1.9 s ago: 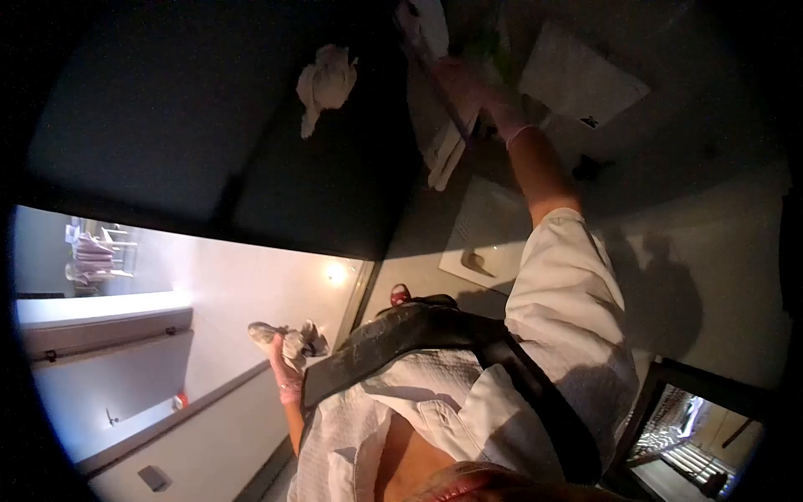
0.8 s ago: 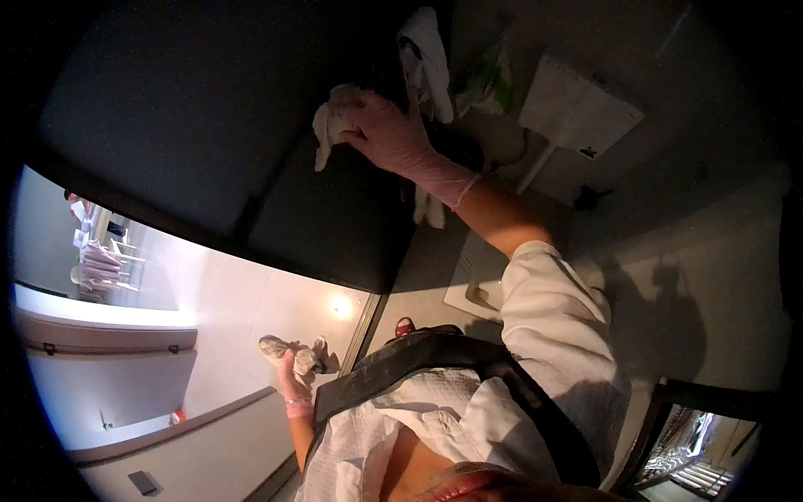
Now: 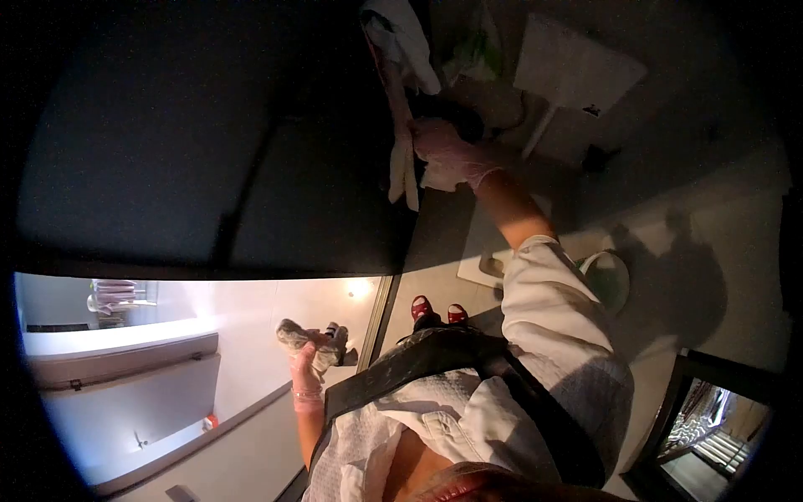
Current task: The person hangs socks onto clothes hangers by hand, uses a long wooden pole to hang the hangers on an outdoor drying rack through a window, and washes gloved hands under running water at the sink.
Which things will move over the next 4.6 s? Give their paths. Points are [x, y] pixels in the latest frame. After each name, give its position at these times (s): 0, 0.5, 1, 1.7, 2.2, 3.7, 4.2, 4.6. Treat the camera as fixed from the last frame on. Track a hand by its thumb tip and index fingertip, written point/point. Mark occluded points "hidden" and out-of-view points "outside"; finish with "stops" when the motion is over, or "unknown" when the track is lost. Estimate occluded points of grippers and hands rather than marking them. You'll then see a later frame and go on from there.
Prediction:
bundle of white and blue-striped socks: [314, 343] [361, 303] [357, 199] [362, 205] [361, 210] [237, 356] [235, 325] [214, 322]
crumpled white cloth: [440, 174] [440, 171] [413, 217] [423, 224] [443, 187] [361, 334] [328, 299] [311, 281]
long cream cloth: [401, 157] [426, 131] [370, 121] [392, 133] [384, 133] [267, 375] [233, 333] [195, 304]
left hand: [309, 347]/[317, 335] [357, 324]/[365, 263] [367, 197]/[364, 194] [354, 199]/[372, 191] [356, 199]/[368, 191] [241, 372]/[249, 342] [237, 340]/[236, 302] [188, 320]/[190, 303]
right hand: [413, 138]/[405, 123] [413, 109]/[407, 114] [374, 188]/[367, 170] [382, 202]/[376, 178] [381, 175]/[381, 170] [270, 349]/[270, 348] [206, 308]/[206, 301] [270, 336]/[256, 308]

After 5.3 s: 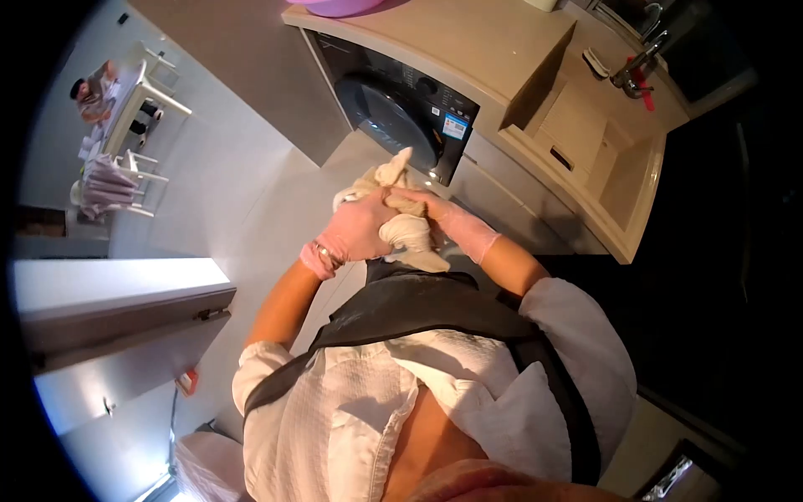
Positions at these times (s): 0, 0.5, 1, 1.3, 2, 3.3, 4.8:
bundle of white and blue-striped socks: [399, 232] [370, 151] [381, 139] [374, 139] [301, 158] [396, 177] [655, 370]
crumpled white cloth: [386, 179] [414, 223] [432, 166] [428, 147] [366, 184] hidden hidden
round washing machine door: [386, 119] [386, 119] [372, 121] [368, 115] [335, 138] [373, 167] [373, 167]
left hand: [392, 251]/[400, 228] [367, 159]/[377, 145] [396, 148]/[403, 131] [391, 146]/[396, 133] [308, 172]/[317, 158] [392, 181]/[395, 181] [662, 382]/[656, 354]
right hand: [397, 197]/[384, 203] [427, 201]/[425, 207] [439, 171]/[444, 171] [427, 155]/[444, 147] [379, 162]/[385, 168] [510, 265]/[507, 275] unknown

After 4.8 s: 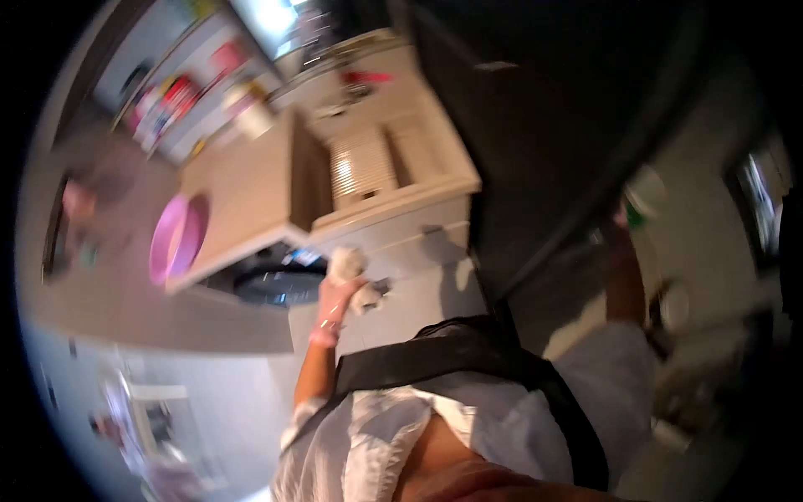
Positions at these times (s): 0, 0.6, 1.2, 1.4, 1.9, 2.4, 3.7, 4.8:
bundle of white and blue-striped socks: [355, 276] [365, 259] [355, 267] [367, 260] [372, 232] [417, 219] hidden hidden
purple clothes hanger: hidden [551, 73] [563, 65] [580, 78] [610, 159] hidden hidden hidden
left hand: [364, 278]/[358, 268] [367, 255]/[363, 249] [358, 266]/[351, 257] [369, 258]/[366, 252] [373, 228]/[373, 225] [412, 214]/[410, 211] [409, 243]/[411, 250] [450, 200]/[450, 209]
right hand: [620, 164]/[616, 157] [586, 121]/[584, 101] [594, 105]/[588, 90] [618, 115]/[607, 101] [633, 179]/[629, 177] [593, 306]/[593, 305] [602, 258]/[601, 256] [594, 254]/[598, 253]

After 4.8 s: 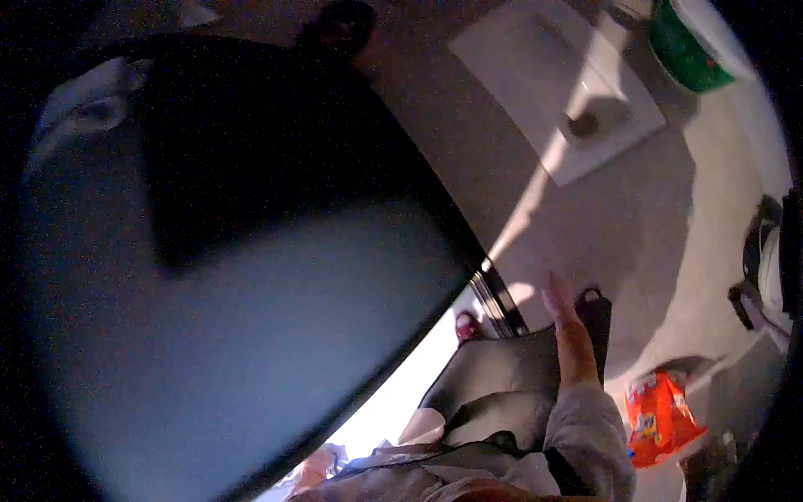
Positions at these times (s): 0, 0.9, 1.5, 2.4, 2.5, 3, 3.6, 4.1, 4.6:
bundle of white and blue-striped socks: hidden [264, 487] [212, 487] hidden hidden hidden [126, 488] stops
purple clothes hanger: hidden [221, 479] [211, 488] [109, 472] [101, 464] [96, 423] hidden [80, 436] hidden
left hand: [334, 449]/[342, 455] [275, 466]/[287, 467] [223, 471]/[221, 463] outside/[145, 499] outside/[131, 486] [105, 448]/[107, 433] [109, 427]/[109, 421] [109, 429]/[108, 412] unknown
right hand: [545, 281]/[549, 271] [468, 486]/[467, 476] outside/[271, 495] [113, 380]/[102, 363] [117, 391]/[108, 372] [126, 449]/[137, 439] [111, 482]/[117, 481] outside [128, 501]/outside

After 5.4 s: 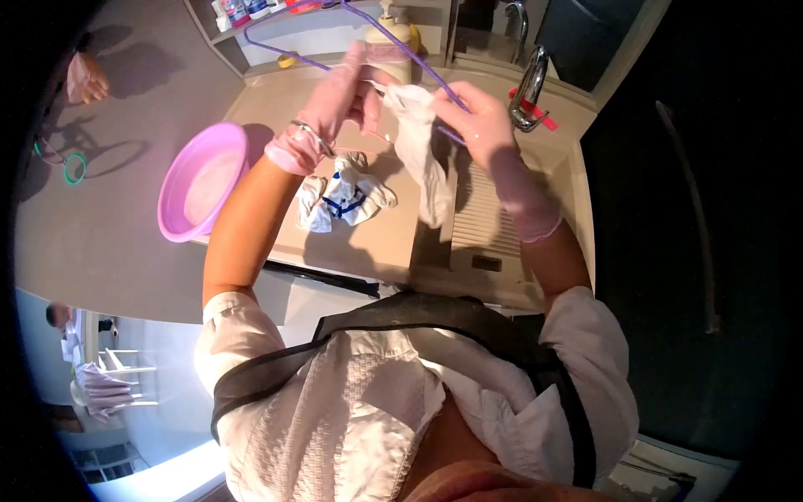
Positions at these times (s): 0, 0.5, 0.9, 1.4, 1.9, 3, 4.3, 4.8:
purple clothes hanger: [358, 44] [337, 57] [326, 106] [325, 117] [349, 130] [403, 115] [412, 112] [407, 122]
plain white sock: [418, 144] [420, 142] [232, 153] [224, 112] [257, 184] [262, 125] hidden [294, 147]
plain white sock: [312, 205] [312, 205] [312, 205] [312, 205] [312, 205] [312, 205] [278, 149] [254, 126]
left hand: [367, 48]/[394, 87] [395, 117]/[392, 116] [199, 96]/[205, 94] [233, 102]/[236, 102] [266, 117]/[280, 114] [261, 179]/[256, 188] [235, 93]/[256, 78] [190, 116]/[206, 93]
right hand: [433, 106]/[432, 105] [438, 106]/[434, 108] [453, 144]/[437, 159] [451, 170]/[435, 191] [472, 181]/[459, 199] [501, 200]/[484, 207] [508, 190]/[488, 198] [505, 198]/[486, 207]

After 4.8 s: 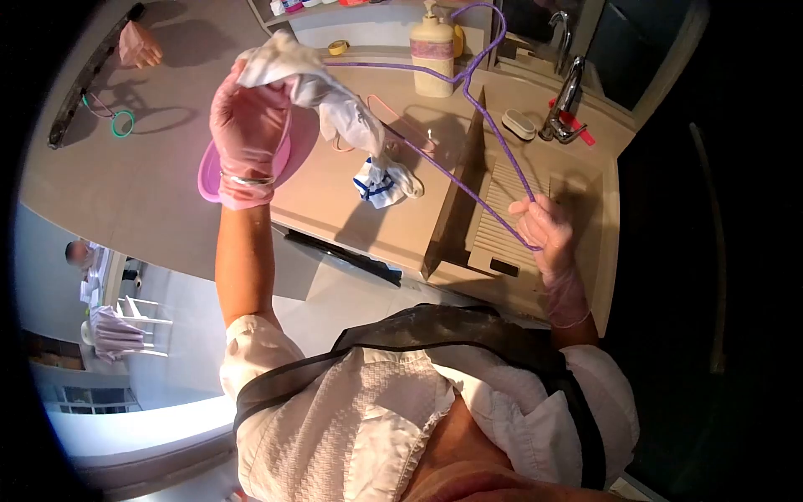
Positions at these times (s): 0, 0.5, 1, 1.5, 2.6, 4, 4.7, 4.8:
purple clothes hanger: [449, 115] [427, 128] [433, 117] [445, 113] [465, 105] [486, 103] [493, 93] [487, 93]
plain white sock: [334, 123] [297, 112] [311, 105] [326, 96] [367, 85] [382, 55] [383, 55] [373, 59]
plain white sock: [314, 85] [354, 129] [348, 138] [357, 129] [390, 111] hidden [400, 79] [391, 83]
white sock with blue stripes: hidden hidden hidden hidden [324, 116] [403, 99] [418, 128] [416, 128]
left hand: [234, 76]/[254, 56] [348, 94]/[359, 94] [333, 118]/[328, 134] [333, 123]/[333, 125] [288, 58]/[291, 55] [314, 59]/[333, 57] [369, 145]/[373, 153] [378, 135]/[377, 140]
right hand: [536, 203]/[515, 210] [519, 219]/[504, 224] [527, 207]/[509, 217] [530, 204]/[513, 210] [542, 200]/[523, 200] [548, 196]/[529, 192] stops

